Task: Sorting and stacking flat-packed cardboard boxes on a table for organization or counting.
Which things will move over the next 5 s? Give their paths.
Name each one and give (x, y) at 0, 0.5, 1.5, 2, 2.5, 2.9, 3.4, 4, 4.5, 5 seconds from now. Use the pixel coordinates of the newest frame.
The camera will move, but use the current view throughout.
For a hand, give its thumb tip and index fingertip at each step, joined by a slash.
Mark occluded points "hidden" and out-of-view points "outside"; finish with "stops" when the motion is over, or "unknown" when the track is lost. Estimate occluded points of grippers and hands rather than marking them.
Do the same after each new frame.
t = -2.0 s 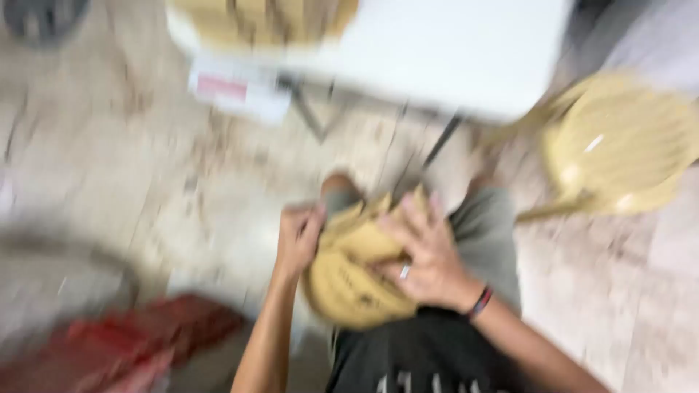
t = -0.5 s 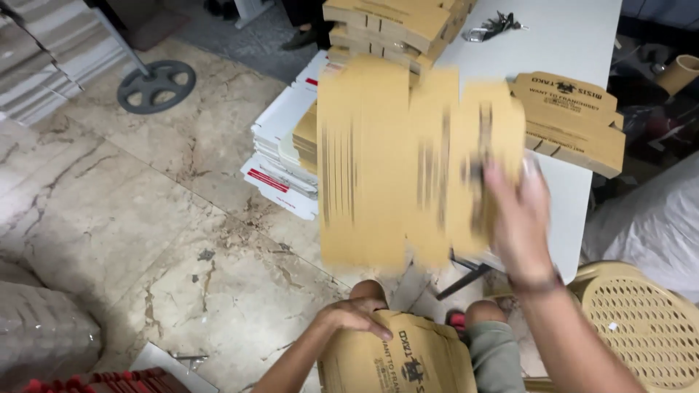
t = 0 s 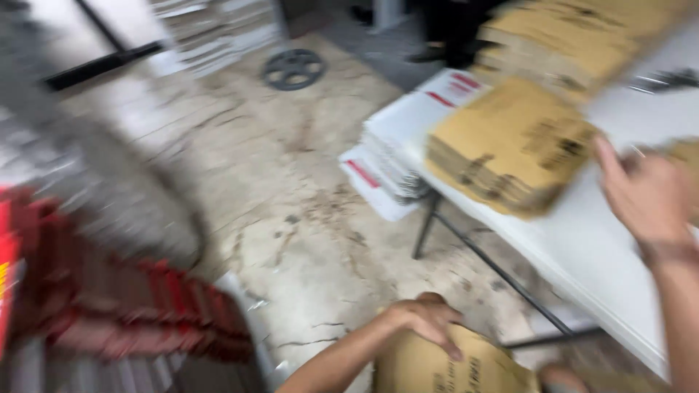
stack of brown printed box blanks: (453, 366) (470, 385) outside outside outside outside outside outside outside outside
left hand: (459, 362)/(457, 335) outside/(480, 308) outside outside (656, 202)/(658, 142) (669, 226)/(654, 163) (662, 226)/(659, 175) (688, 215)/(661, 169) (640, 224)/(639, 189) (541, 118)/(516, 96)

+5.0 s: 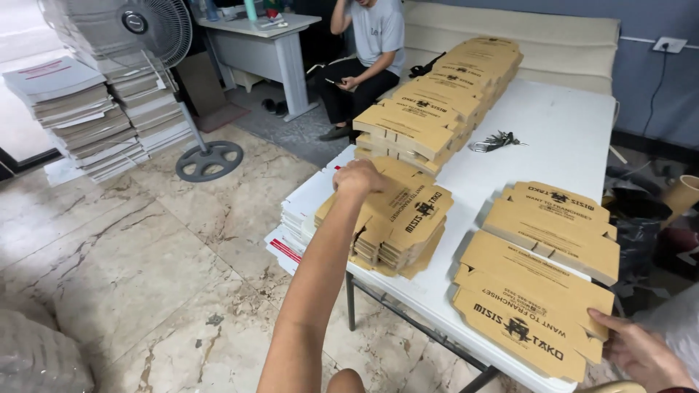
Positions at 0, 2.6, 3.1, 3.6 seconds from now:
bundle of brown printed box blanks: hidden (391, 205) (387, 204) (411, 318)
left hand: (386, 190)/(365, 175) (372, 181)/(362, 178) (369, 181)/(358, 169) (321, 287)/(359, 285)

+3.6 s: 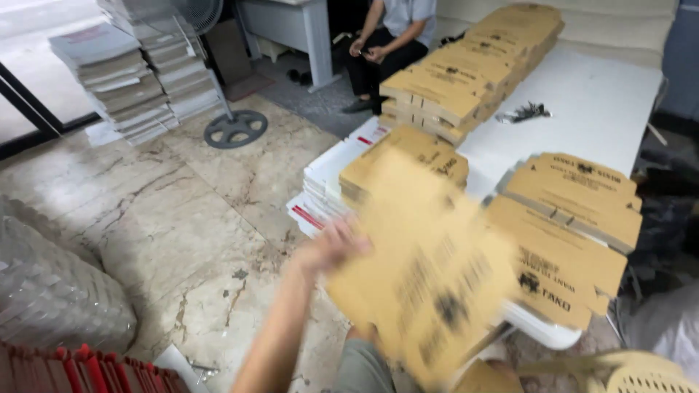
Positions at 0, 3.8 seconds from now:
left hand: (340, 235)/(374, 235) (582, 311)/(588, 329)

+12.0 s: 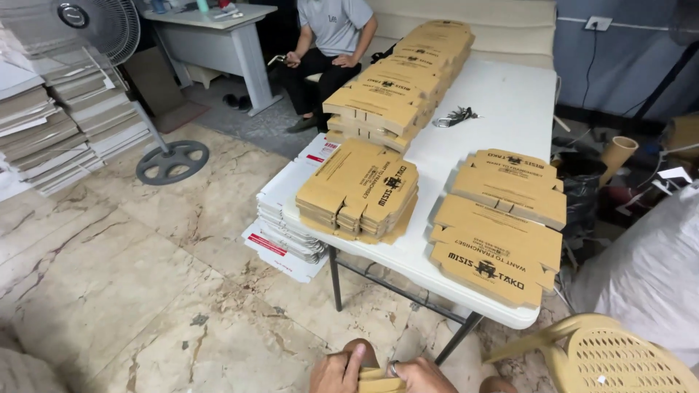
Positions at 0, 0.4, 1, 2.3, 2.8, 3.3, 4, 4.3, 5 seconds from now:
bundle of brown printed box blanks: (379, 382) (372, 383) outside outside outside outside outside outside outside
right hand: outside (421, 349)/(396, 348) outside outside outside outside outside outside outside

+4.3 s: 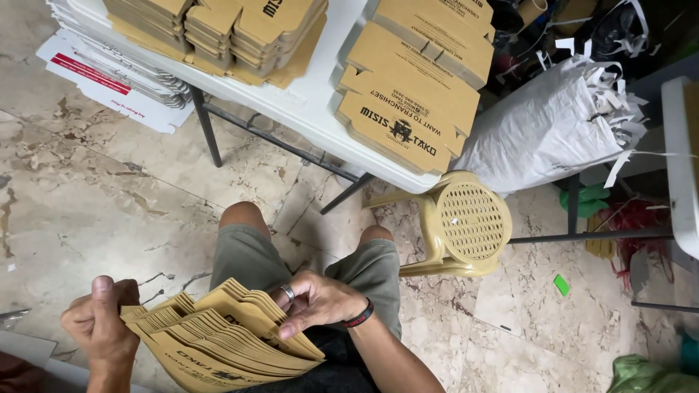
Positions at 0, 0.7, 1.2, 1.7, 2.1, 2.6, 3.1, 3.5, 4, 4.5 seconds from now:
bundle of brown printed box blanks: (221, 338) (239, 335) (242, 325) (242, 329) (244, 328) (245, 321) stops
left hand: (104, 281)/(120, 330) (100, 281)/(139, 315) (112, 280)/(141, 316) (118, 280)/(127, 320) (119, 279)/(131, 318) (128, 274)/(128, 315) (129, 275)/(129, 315) (135, 271)/(129, 313) stops
right hand: (285, 336)/(265, 322) (285, 343)/(266, 322) (287, 353)/(259, 316) (289, 355)/(269, 320) (290, 354)/(272, 322) (284, 359)/(254, 312) (286, 351)/(264, 313) (285, 340)/(259, 305) (281, 349)/(260, 308) (280, 334)/(273, 312)

